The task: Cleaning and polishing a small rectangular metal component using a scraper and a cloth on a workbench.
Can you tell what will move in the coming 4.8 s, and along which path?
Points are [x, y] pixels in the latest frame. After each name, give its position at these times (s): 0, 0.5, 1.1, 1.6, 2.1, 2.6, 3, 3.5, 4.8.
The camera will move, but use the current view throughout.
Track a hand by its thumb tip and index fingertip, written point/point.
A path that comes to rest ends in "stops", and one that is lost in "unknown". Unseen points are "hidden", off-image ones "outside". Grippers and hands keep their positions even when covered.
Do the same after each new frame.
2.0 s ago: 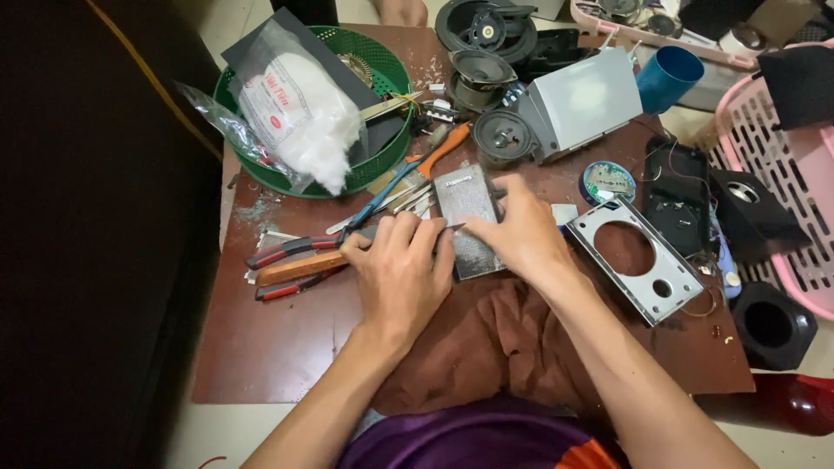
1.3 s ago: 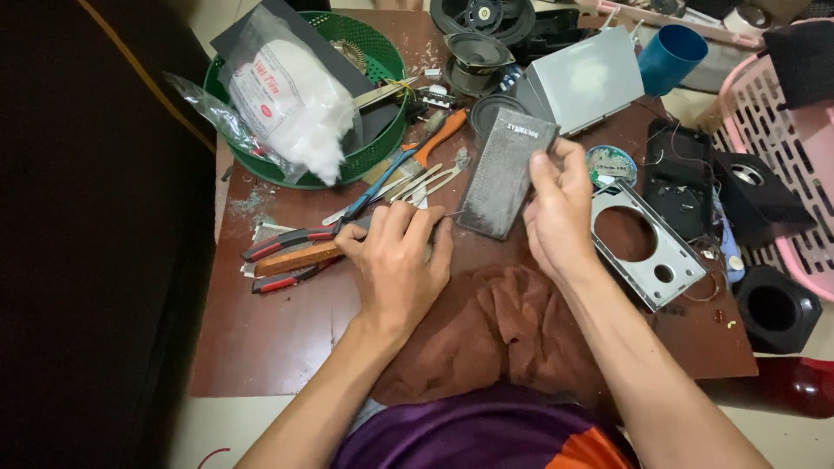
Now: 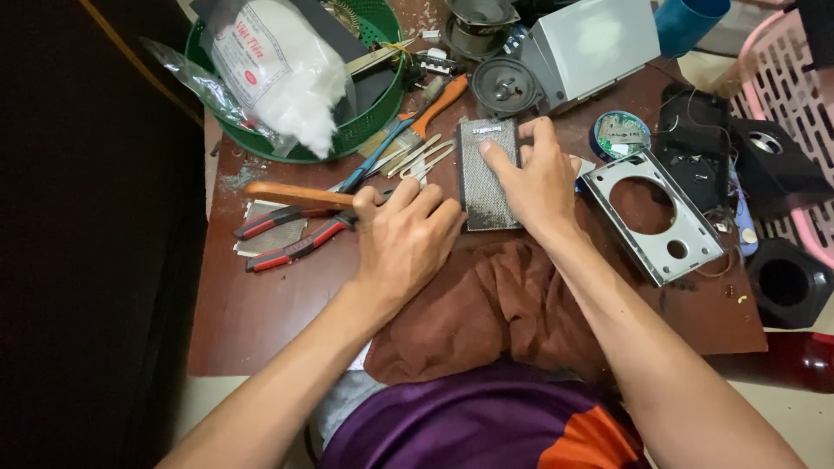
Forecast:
wooden-handled scraper knife: [351, 201] [354, 201] [354, 210] [354, 206] [356, 212] [354, 217] [355, 217] [364, 226] [362, 195]
left hand: [460, 210]/[442, 227] [464, 211]/[448, 225] [464, 217]/[447, 231] [463, 208]/[447, 219] [463, 213]/[448, 226] [465, 220]/[447, 233] [465, 219]/[450, 230] [474, 228]/[457, 244] [468, 193]/[457, 205]

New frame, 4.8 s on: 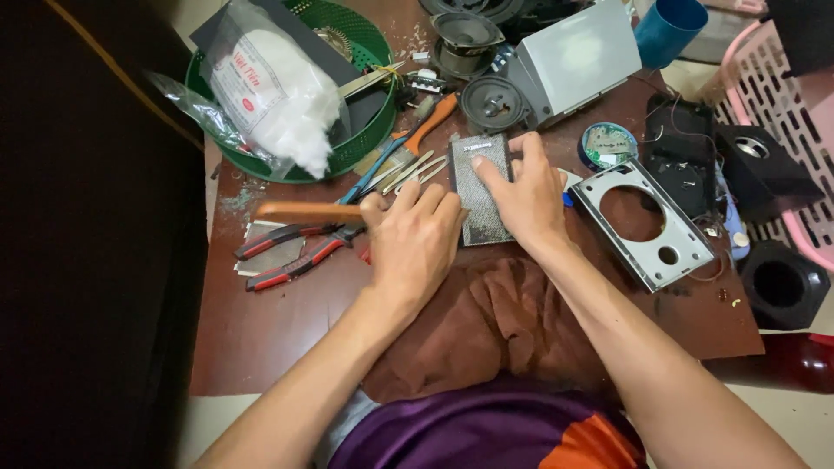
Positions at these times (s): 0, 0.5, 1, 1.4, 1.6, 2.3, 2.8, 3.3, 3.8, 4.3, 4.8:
wooden-handled scraper knife: [357, 212] [358, 217] [359, 219] [358, 215] [358, 229] [363, 227] [365, 213] [369, 228] [368, 220] [370, 211] [372, 212]
left hand: [459, 207]/[449, 219] [460, 209]/[448, 221] [460, 213]/[452, 226] [462, 213]/[449, 223] [463, 223]/[453, 236] [464, 219]/[454, 227] [465, 207]/[455, 218] [470, 225]/[459, 238] [471, 212]/[461, 224] stops

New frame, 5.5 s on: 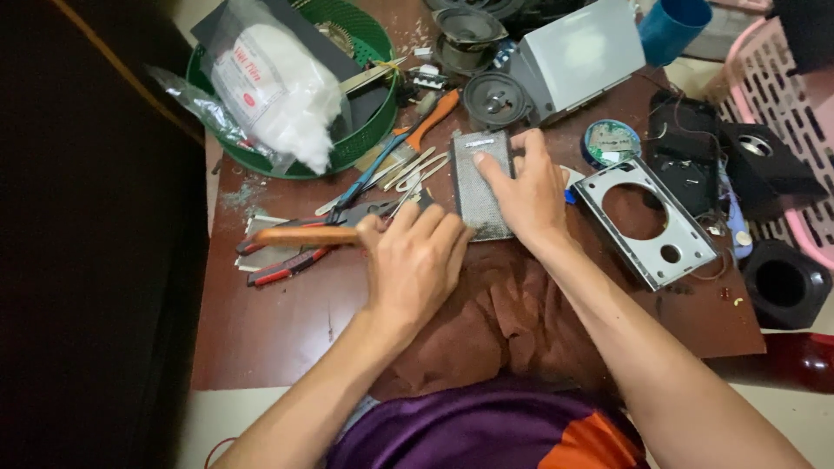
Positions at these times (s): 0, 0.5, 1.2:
left hand: [468, 231]/[454, 242] [462, 237]/[453, 257] [453, 221]/[449, 253]

